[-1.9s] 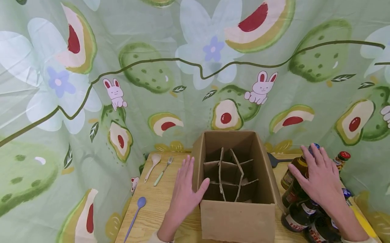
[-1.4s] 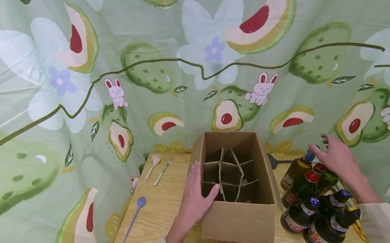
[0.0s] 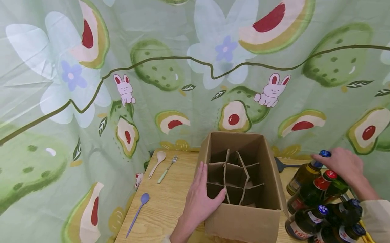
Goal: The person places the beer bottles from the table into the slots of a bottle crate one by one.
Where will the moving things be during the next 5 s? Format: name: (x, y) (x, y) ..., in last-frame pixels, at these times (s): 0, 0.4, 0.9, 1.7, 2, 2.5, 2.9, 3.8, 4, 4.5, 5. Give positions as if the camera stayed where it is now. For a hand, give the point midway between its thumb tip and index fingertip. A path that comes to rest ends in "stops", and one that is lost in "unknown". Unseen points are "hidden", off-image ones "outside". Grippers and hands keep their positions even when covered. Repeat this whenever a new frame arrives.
golden beer bottle with blue cap: (305, 175) (305, 175) (312, 161) (304, 124) (284, 120) (247, 128) (231, 133) (223, 143) (220, 146) (218, 151) (218, 153)
right hand: (318, 159) (319, 158) (329, 141) (327, 88) (302, 82) (257, 92) (237, 104) (225, 127) (222, 131) (220, 137) (219, 142)

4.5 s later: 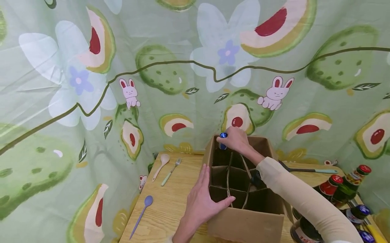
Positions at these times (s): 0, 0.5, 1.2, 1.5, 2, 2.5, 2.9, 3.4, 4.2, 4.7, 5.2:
green beer bottle with red neck label: (321, 192) (321, 192) (321, 192) (321, 192) (321, 192) (321, 192) (321, 192) (321, 192) (313, 189) (311, 188) (309, 187)
right hand: (223, 140) (222, 144) (222, 146) (219, 140) (225, 140) (242, 134) (274, 138) (316, 161) (327, 185) stops

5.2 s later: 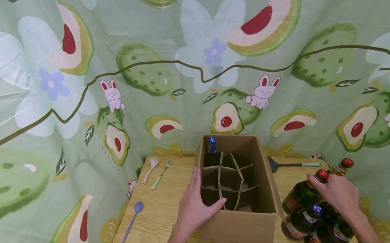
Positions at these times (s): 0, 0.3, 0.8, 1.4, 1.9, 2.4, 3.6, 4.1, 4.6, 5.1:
green beer bottle with red neck label: (302, 194) (301, 194) (303, 180) (299, 157) (286, 138) (258, 136) (246, 151) (243, 156) stops
right hand: (315, 183) (314, 180) (325, 160) (328, 127) (316, 105) (277, 105) (251, 138) (246, 144) stops

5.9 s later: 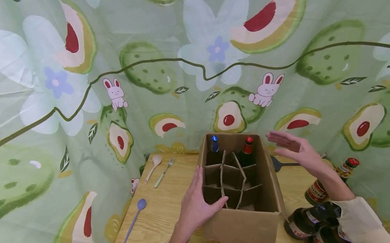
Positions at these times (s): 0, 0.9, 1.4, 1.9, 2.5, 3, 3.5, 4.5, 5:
green Wusu beer bottle with yellow neck label: (324, 187) (324, 187) (331, 187) (330, 187) (328, 187) (330, 188) (340, 171) (309, 142) (267, 141)
right hand: (272, 140) (344, 147) (338, 164) (343, 171) (340, 170) (340, 162) (354, 138) (319, 94) (267, 100)

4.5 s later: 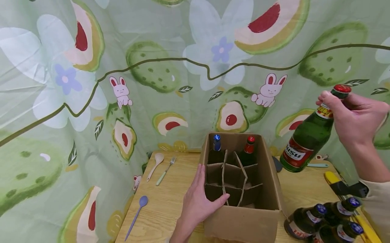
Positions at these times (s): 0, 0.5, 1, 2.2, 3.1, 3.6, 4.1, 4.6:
green Wusu beer bottle with yellow neck label: (310, 137) (269, 137) (230, 149) (214, 170) (214, 173) (215, 171) stops
right hand: (320, 95) (270, 100) (227, 122) (211, 158) (211, 161) (211, 155) (234, 149) (300, 173)

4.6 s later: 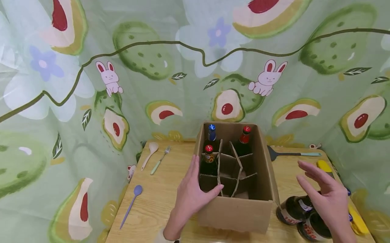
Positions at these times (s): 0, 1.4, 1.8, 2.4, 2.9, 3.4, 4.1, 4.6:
dark beer bottle with blue cap: (294, 210) (292, 208) (293, 208) (294, 205) (303, 186) (290, 160) (245, 151) (237, 156)
right hand: (296, 166) (302, 194) (305, 192) (307, 192) (325, 164) (303, 126) (253, 125) (242, 136)

